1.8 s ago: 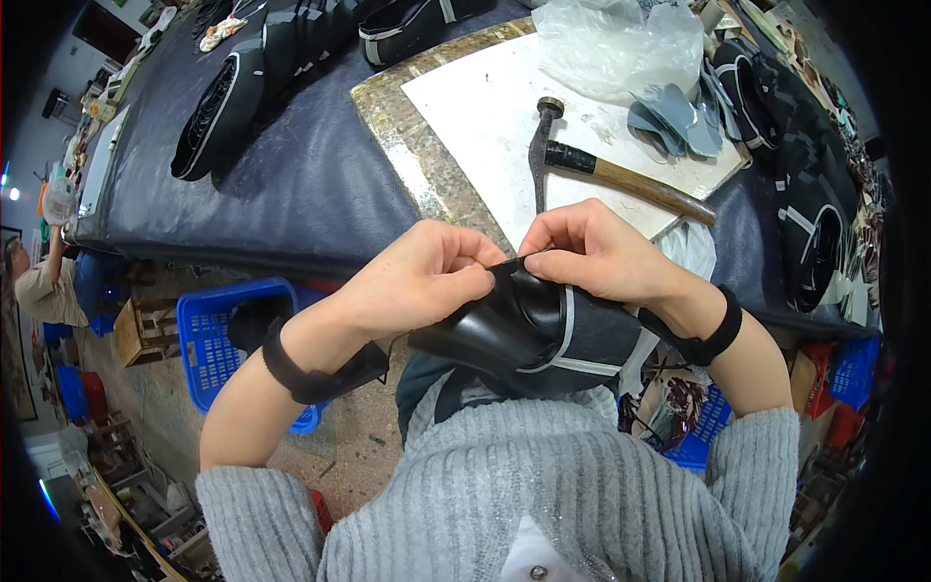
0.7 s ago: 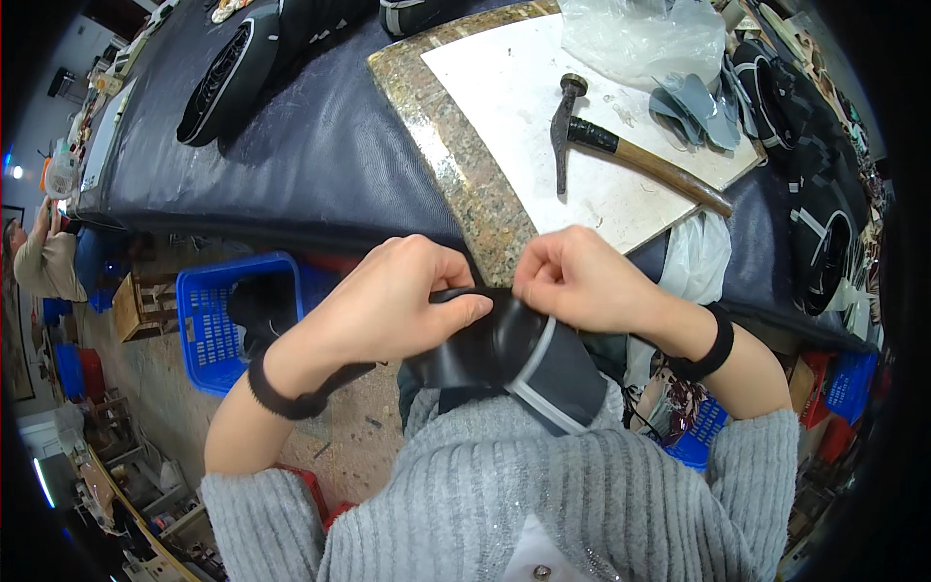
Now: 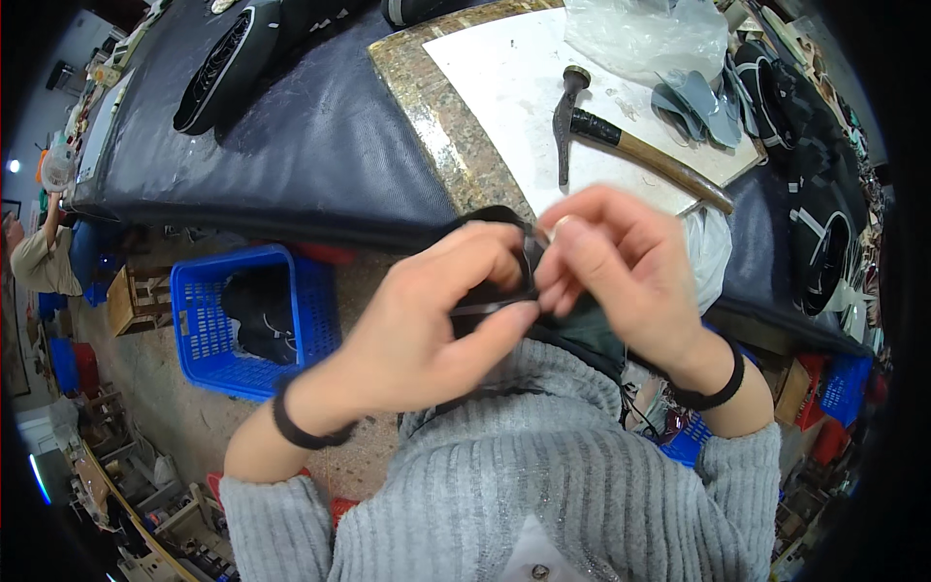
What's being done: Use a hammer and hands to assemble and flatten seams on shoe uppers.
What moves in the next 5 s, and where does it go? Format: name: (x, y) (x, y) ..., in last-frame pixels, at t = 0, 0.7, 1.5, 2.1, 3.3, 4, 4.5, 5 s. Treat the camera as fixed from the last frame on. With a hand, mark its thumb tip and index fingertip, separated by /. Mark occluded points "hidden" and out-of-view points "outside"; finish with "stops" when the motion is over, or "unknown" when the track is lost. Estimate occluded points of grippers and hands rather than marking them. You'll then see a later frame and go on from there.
wooden-handled cobbler's hammer: (621, 138) (621, 138) (619, 119) (599, 275) (614, 154) stops
black shoe upper with grey trim: (495, 284) (481, 309) (477, 301) (459, 298) (812, 134) (845, 171) (769, 109) (773, 107)
left hand: (525, 317)/(504, 290) (522, 311)/(532, 279) (519, 306)/(525, 283) (523, 307)/(522, 291) outside/(671, 14) (792, 96)/(773, 161) (758, 66)/(759, 71) (780, 91)/(778, 64)
right hand: (548, 252)/(548, 229) (544, 286)/(568, 270) (615, 134)/(619, 121) (589, 294)/(614, 272) (830, 273)/(845, 238) unknown

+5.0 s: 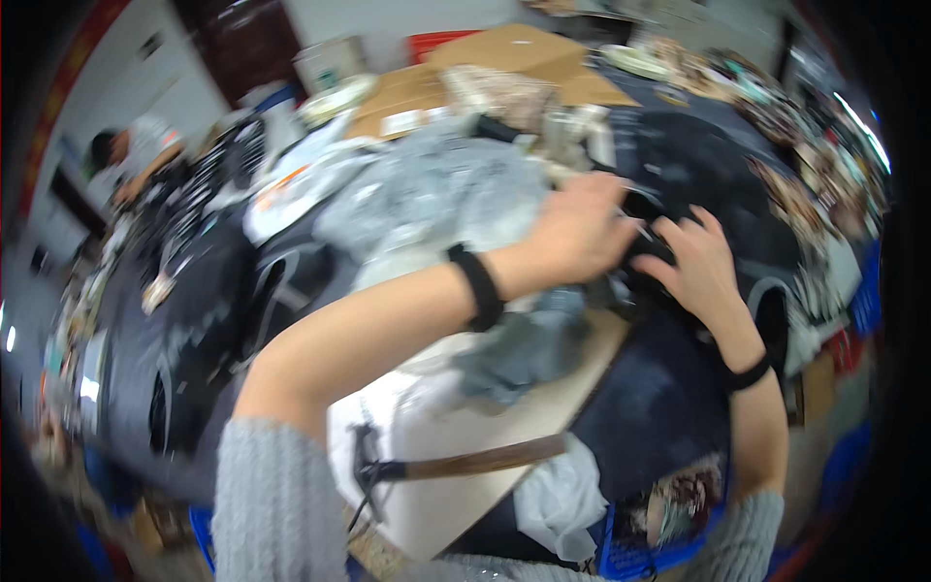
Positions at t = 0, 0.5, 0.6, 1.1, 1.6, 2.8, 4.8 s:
black shoe upper with grey trim: (291, 298) (291, 298) (291, 298) (290, 307) (289, 428) (330, 455) (340, 467)
left hand: (629, 223)/(617, 180) (86, 188)/(103, 170) (85, 286)/(99, 285) (276, 359)/(266, 350) (291, 483)/(298, 458) (315, 532)/(311, 531) (322, 503)/(332, 512)
right hand: (641, 270)/(658, 241) (688, 316)/(711, 258) (695, 325)/(718, 262) (400, 460)/(366, 405) (321, 489)/(333, 448) (337, 535)/(335, 528) (351, 526)/(346, 513)

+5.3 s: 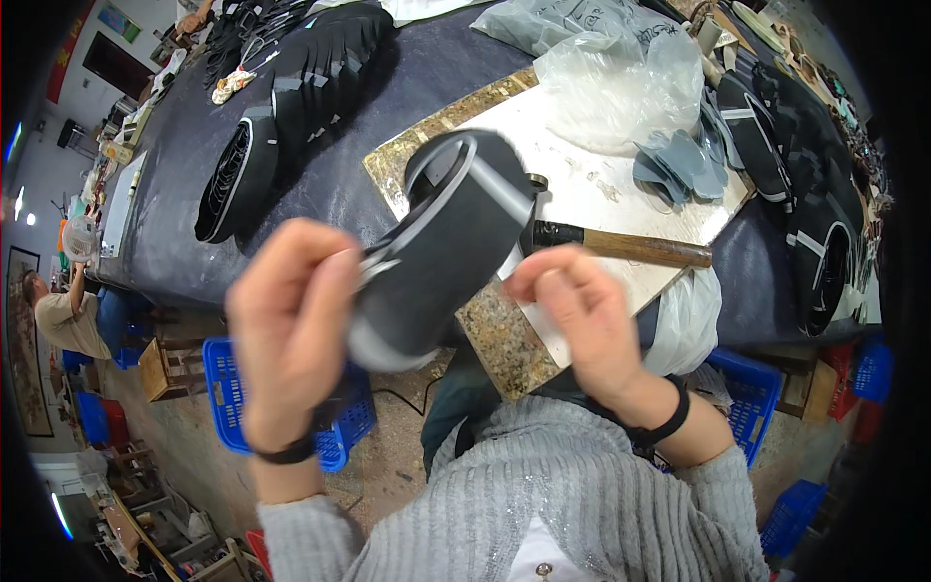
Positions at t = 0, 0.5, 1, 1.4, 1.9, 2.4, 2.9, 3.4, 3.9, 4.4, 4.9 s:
black shoe upper with grey trim: (441, 247) (493, 446) (475, 447) (534, 397) (544, 390) (536, 395) (536, 398) (542, 398) (541, 399) (540, 399) (550, 392)
left hand: (342, 266)/(348, 280) (480, 451)/(467, 429) (462, 438)/(458, 426) (518, 385)/(514, 365) (513, 392)/(508, 372) (505, 397)/(492, 370) (505, 397)/(498, 382) stops
right hand: (536, 290)/(516, 276) (512, 420)/(510, 414) (476, 428)/(481, 418) (565, 364)/(554, 352) (568, 368)/(536, 364) (567, 371)/(535, 368) (565, 374)/(531, 369) (567, 374)/(538, 371) (566, 378)/(540, 375) (564, 373)/(531, 370) (591, 255)/(570, 219)

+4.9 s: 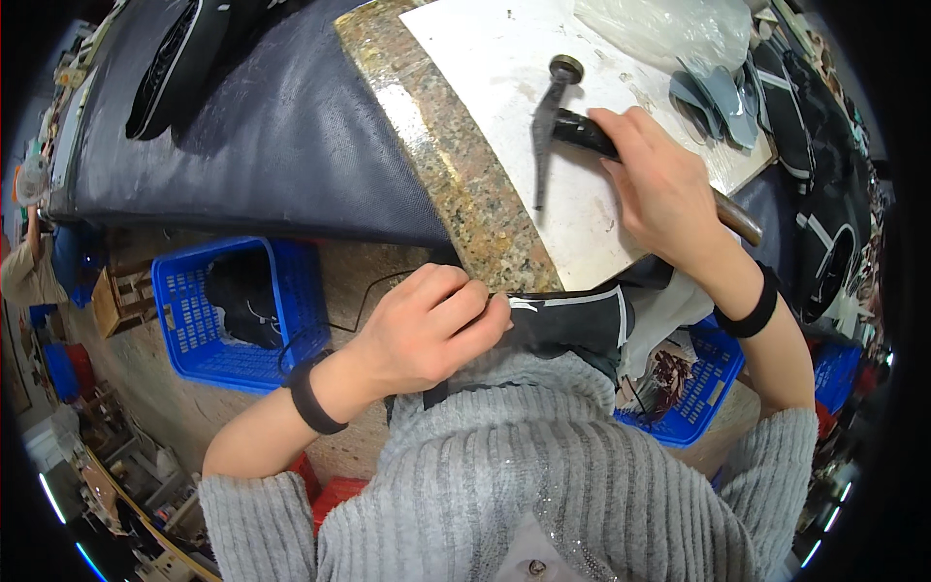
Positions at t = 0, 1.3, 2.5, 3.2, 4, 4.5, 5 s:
wooden-handled cobbler's hammer: (608, 143) (606, 307) (597, 312) (605, 314) (613, 306) (612, 308) (635, 286)
black shoe upper with grey trim: (553, 326) (535, 335) (532, 335) (527, 336) (544, 333) (528, 324) (546, 319)
left hand: (485, 324)/(497, 302) (508, 315)/(505, 284) (496, 320)/(499, 298) (510, 320)/(502, 296) (517, 316)/(514, 291) (495, 322)/(502, 293) (497, 324)/(509, 292)
right hand: (617, 169)/(601, 121) (603, 336)/(638, 305) (593, 340)/(627, 305) (609, 345)/(639, 315) (611, 331)/(642, 302) (608, 331)/(642, 299) (618, 321)/(651, 292)

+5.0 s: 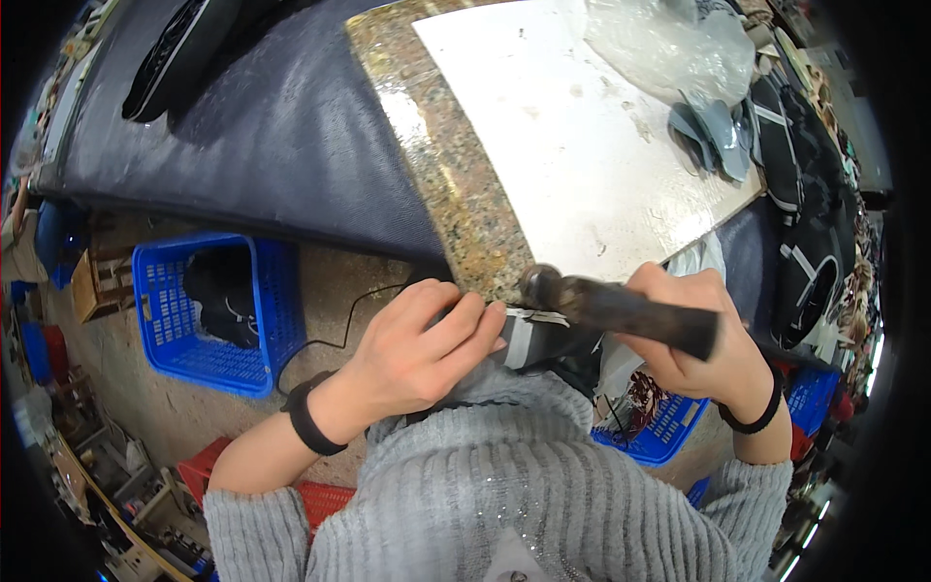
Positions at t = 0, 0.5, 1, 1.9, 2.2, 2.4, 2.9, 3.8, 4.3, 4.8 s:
wooden-handled cobbler's hammer: (626, 310) (599, 330) (589, 328) (598, 329) (602, 327) (591, 332) (591, 334) (593, 331) (585, 334) (583, 335)
black shoe upper with grey trim: (535, 338) (517, 343) (516, 345) (522, 349) (521, 349) (520, 351) (517, 348) (519, 351) (516, 351) (504, 348)
left hand: (486, 339)/(502, 309) (487, 341)/(491, 311) (487, 339)/(491, 313) (472, 327)/(497, 308) (473, 340)/(499, 314) (474, 340)/(498, 315) (476, 322)/(484, 310) (474, 347)/(501, 318) (480, 342)/(485, 315) (481, 333)/(462, 299)
right hand: (607, 342)/(640, 316) (606, 355)/(629, 321) (593, 355)/(624, 320) (601, 353)/(634, 327) (603, 351)/(640, 324) (595, 351)/(633, 325) (592, 359)/(631, 331) (592, 357)/(636, 329) (584, 357)/(627, 331) (583, 358)/(623, 330)

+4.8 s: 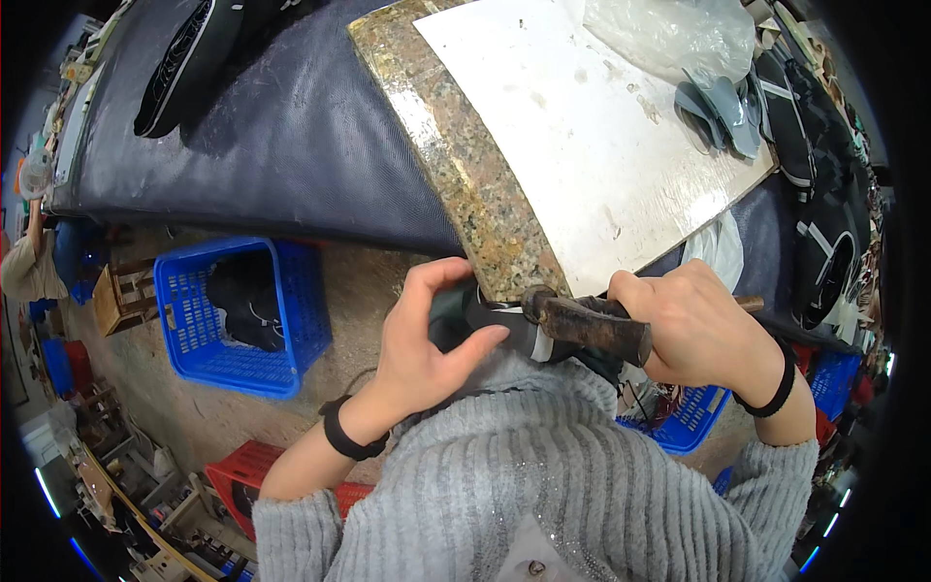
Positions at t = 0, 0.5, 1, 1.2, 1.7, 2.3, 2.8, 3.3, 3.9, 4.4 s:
wooden-handled cobbler's hammer: (601, 319) (621, 322) (612, 326) (610, 322) (598, 325) (660, 166) (654, 178) stops
black shoe upper with grey trim: (524, 335) (546, 342) (543, 347) (541, 344) (538, 348) (551, 332) (520, 399) (291, 112) (470, 213) (532, 258)
left hand: (500, 321)/(480, 288) (510, 341)/(526, 316) (511, 337)/(521, 319) (512, 336)/(516, 322) (509, 341)/(512, 327) (518, 333)/(486, 273) (481, 389)/(470, 342) (291, 243)/(244, 122) (456, 114)/(448, 98) (470, 146)/(471, 170)
right hand: (601, 342)/(641, 312) (628, 344)/(655, 310) (614, 350)/(643, 317) (613, 347)/(644, 312) (600, 350)/(637, 316) (640, 182)/(659, 161) (546, 424)/(531, 374) (631, 311)/(545, 41) (514, 156)/(494, 151) (567, 163)/(544, 164)

